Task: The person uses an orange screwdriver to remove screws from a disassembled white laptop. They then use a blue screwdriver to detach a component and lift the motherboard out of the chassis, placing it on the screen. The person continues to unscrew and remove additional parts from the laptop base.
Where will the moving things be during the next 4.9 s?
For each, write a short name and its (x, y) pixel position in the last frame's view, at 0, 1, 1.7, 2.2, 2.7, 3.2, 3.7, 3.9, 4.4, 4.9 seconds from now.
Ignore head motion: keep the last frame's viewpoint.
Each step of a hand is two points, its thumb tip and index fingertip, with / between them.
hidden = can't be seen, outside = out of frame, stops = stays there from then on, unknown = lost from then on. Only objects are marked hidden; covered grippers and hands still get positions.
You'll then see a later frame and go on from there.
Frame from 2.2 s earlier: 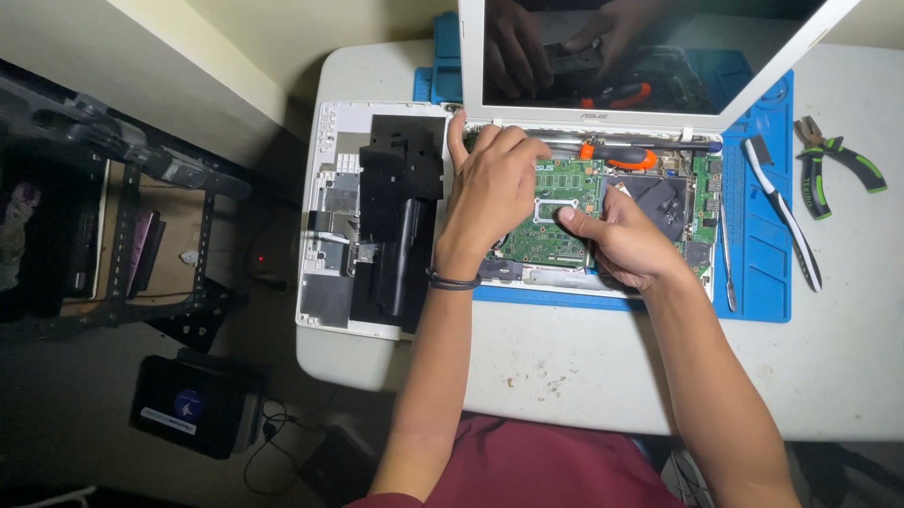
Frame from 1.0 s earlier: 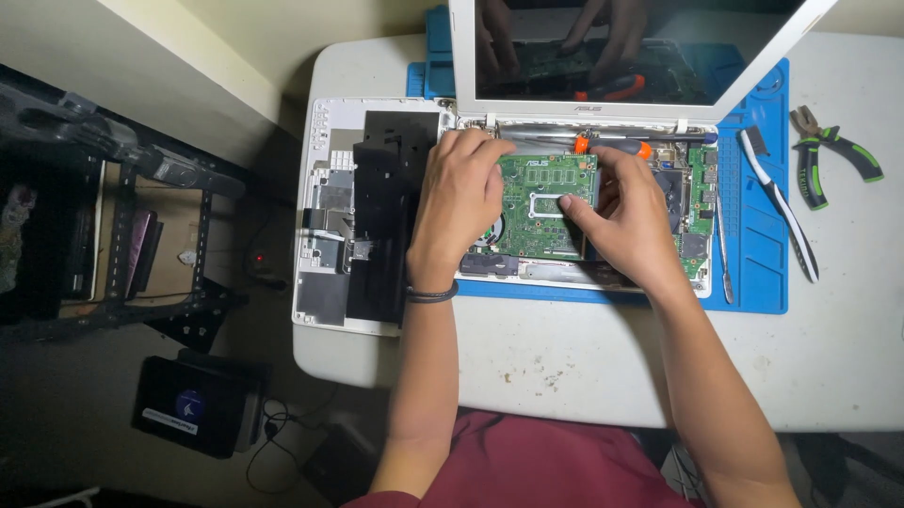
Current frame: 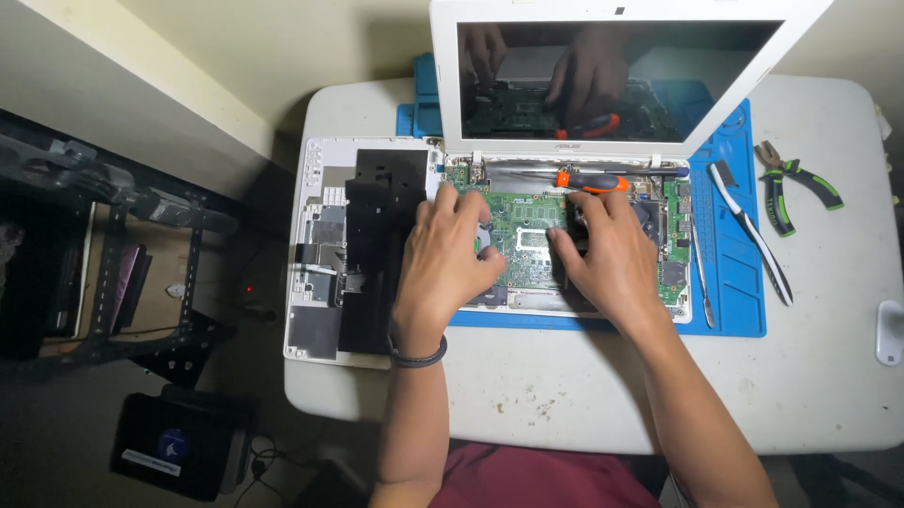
green ASUS motherboard: (518, 237) (521, 236) (516, 230) (531, 221) (560, 199) (564, 190) (553, 202) (549, 207) (543, 199) (546, 198)
left hand: (483, 255)/(483, 226) (480, 248)/(489, 224) (478, 239)/(479, 220) (492, 233)/(485, 212) (503, 197)/(470, 162) (515, 199)/(516, 193) (520, 204)/(506, 190) (523, 207)/(505, 187) (508, 201)/(494, 169) (510, 247)/(491, 200)
right hand: (554, 234)/(573, 199) (603, 214)/(599, 203) (567, 226)/(580, 207) (590, 216)/(602, 194) (629, 190)/(645, 167) (636, 189)/(657, 165) (636, 203)/(658, 204) (634, 217)/(654, 216) (632, 218)/(646, 227) (630, 211)/(643, 229)

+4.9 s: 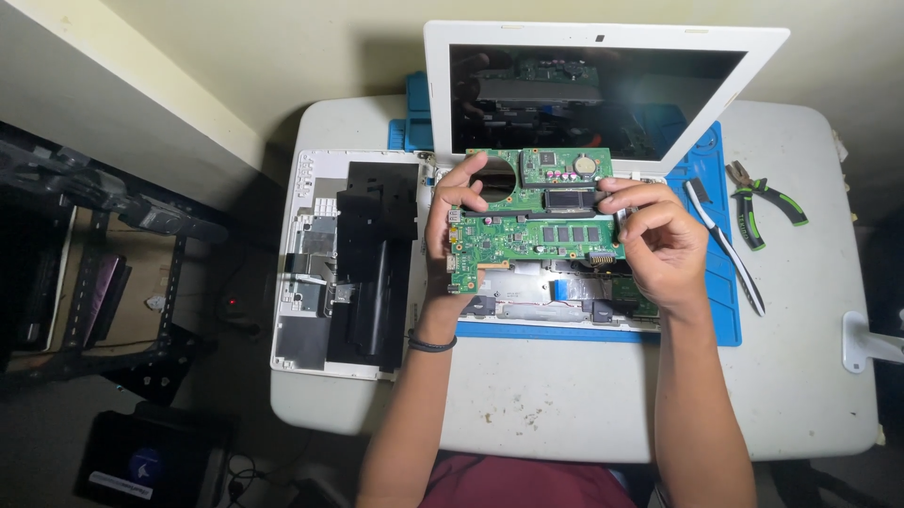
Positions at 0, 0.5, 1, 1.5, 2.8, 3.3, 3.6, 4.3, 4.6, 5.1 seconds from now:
green ASUS motherboard: (533, 212) (552, 208) (504, 174) (489, 159) (552, 150) (549, 151) (551, 150) (563, 151) stops
orange and black screwdriver: (564, 192) (564, 192) (569, 195) (590, 199) (602, 224) (609, 222) (608, 215) (605, 211) (604, 211) (605, 202)
left hand: (499, 257)/(480, 213) (517, 216)/(503, 209) (470, 191)/(459, 182) (464, 187)/(449, 171) (511, 161)/(506, 147) (507, 159)/(498, 147) (492, 157)/(486, 140) (488, 163)/(489, 153) (490, 160)/(491, 151) (505, 192)/(513, 185)
right hand: (611, 224)/(624, 242) (616, 203)/(642, 191) (576, 210)/(578, 181) (604, 203)/(602, 188) (608, 235)/(609, 218) (610, 231)/(613, 212) (611, 222)/(615, 207) (607, 218)/(612, 203) (607, 219)/(611, 203) (609, 211)/(614, 198)

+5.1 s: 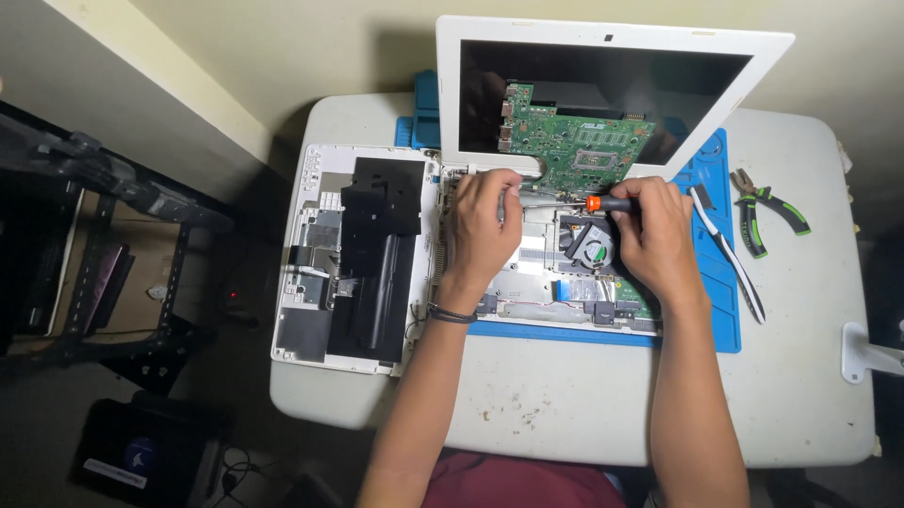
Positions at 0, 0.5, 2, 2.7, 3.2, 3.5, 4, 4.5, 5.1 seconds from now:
orange and black screwdriver: (610, 203) (600, 202) (595, 203) (573, 199) (542, 173) (531, 167) (582, 200) (581, 191) (593, 195)
blue-capped precision screwdriver: hidden hidden hidden hidden (610, 203) (640, 204) (589, 206) (586, 198) (595, 203)
left hand: (511, 189)/(519, 183) (543, 202)/(547, 199) (547, 210)/(549, 199) (542, 200)/(543, 199) (509, 183)/(507, 196) (498, 179)/(499, 196) (549, 204)/(544, 204) (486, 204)/(502, 193) (492, 206)/(497, 193)
right hand: (613, 213)/(619, 199) (600, 213)/(607, 192) (598, 212)/(605, 192) (601, 215)/(618, 183) (630, 212)/(631, 203) (650, 211)/(667, 207) (589, 220)/(600, 190) (592, 206)/(605, 183) (610, 202)/(618, 181)

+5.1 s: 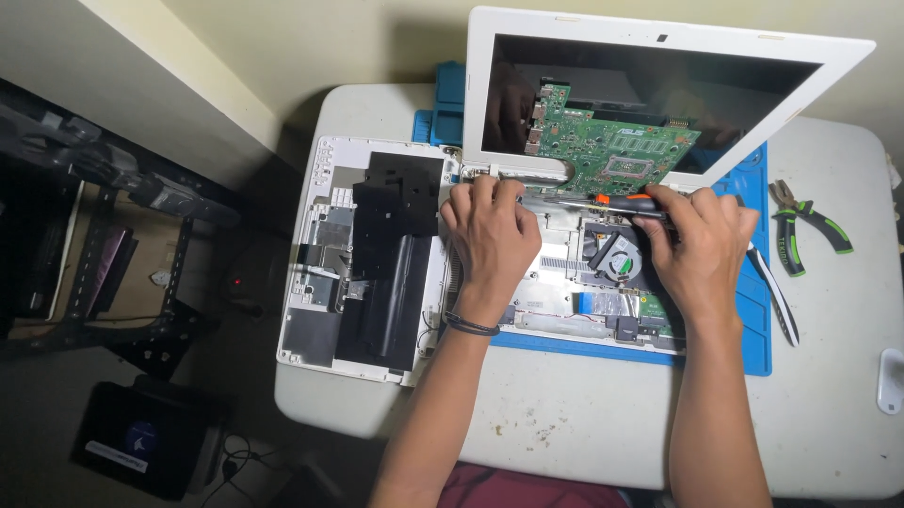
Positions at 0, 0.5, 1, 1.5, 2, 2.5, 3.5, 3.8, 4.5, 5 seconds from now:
blue-capped precision screwdriver: (624, 212) (622, 213) (627, 213) (650, 213) (692, 207) (756, 216) (730, 215) (715, 210) stops
small cooling fan: (617, 260) (617, 260) (617, 260) (617, 260) (617, 260) (619, 261) (591, 223) (581, 215) (560, 207) (561, 216)
left hand: (514, 211)/(520, 197) (542, 213)/(549, 184) (576, 214)/(582, 201) (578, 215)/(583, 197) (593, 224)/(595, 190) (586, 281)/(638, 247) (572, 247)/(585, 217) (571, 239)/(572, 210) (554, 236)/(558, 202) (546, 242)/(560, 208)
right hand: (641, 211)/(652, 190) (624, 224)/(647, 203) (634, 219)/(645, 209) (672, 214)/(681, 201) (744, 201)/(723, 201) (834, 209)/(792, 211) (803, 203)/(765, 212) (796, 205)/(757, 214) (809, 211)/(770, 215) (805, 209)/(770, 217)

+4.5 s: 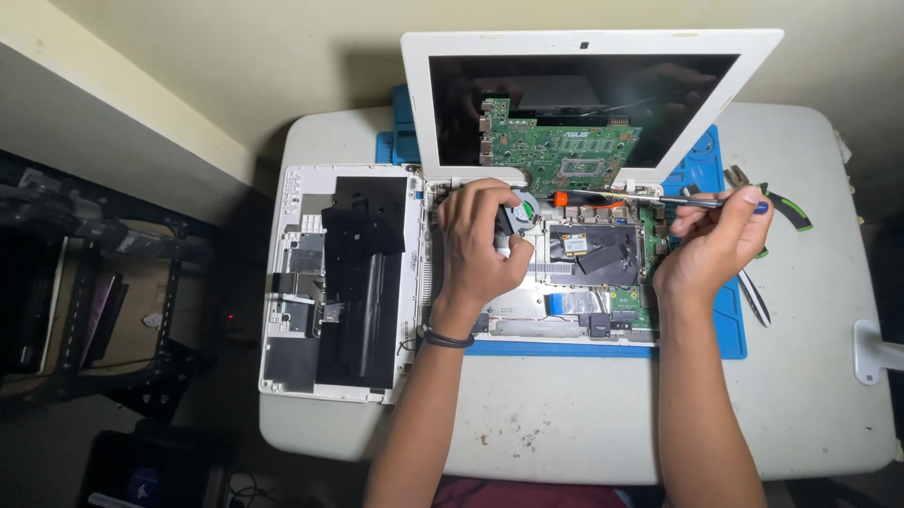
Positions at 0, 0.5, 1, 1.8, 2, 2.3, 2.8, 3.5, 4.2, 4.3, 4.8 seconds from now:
left hand: (514, 242)/(513, 208) (509, 248)/(519, 214) (511, 250)/(527, 203) (540, 239)/(519, 203) (543, 233)/(518, 209) (553, 240)/(517, 217) (538, 220)/(512, 197) (551, 239)/(525, 207) (508, 214)/(514, 200) (517, 228)/(521, 198) (523, 214)/(527, 206)

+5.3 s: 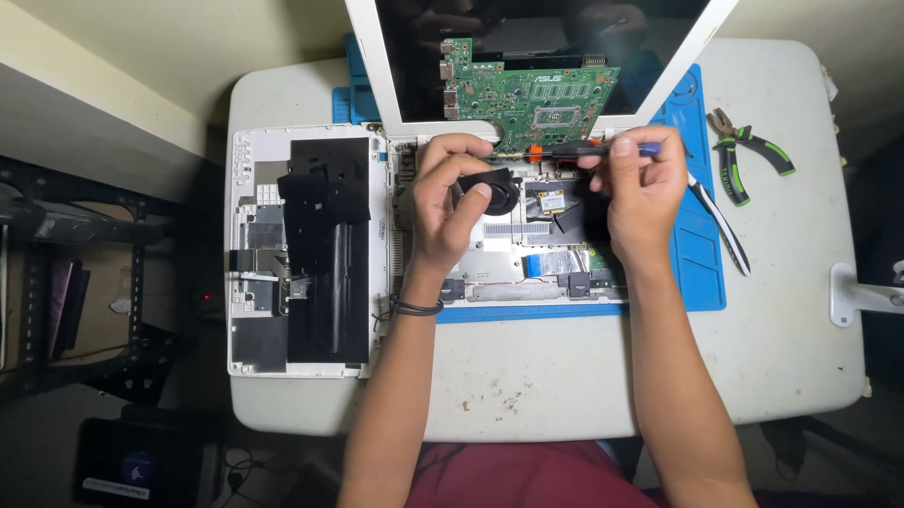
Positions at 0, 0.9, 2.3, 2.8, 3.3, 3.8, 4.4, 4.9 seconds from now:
small cooling fan: (489, 192) (495, 178) hidden hidden hidden hidden (625, 185) (625, 185)
small wireless card: (551, 202) (551, 202) (548, 204) (544, 196) (528, 191) (543, 188) (633, 218) (630, 220)
white and black cleaning brush: (710, 207) (710, 207) (710, 207) (710, 207) (710, 207) (710, 207) (710, 207) (739, 167)
left hand: (488, 185)/(495, 184) (489, 177)/(497, 171) (542, 217)/(543, 194) (543, 210)/(538, 186) (524, 186)/(518, 178) (542, 190)/(545, 177) (628, 221)/(646, 206) (624, 224)/(643, 212)
right hand: (625, 136)/(625, 141) (606, 130)/(622, 114) (622, 172)/(630, 162) (559, 196)/(553, 180) (533, 197)/(549, 179) (580, 194)/(586, 201) (691, 199)/(692, 205) (697, 204)/(713, 181)

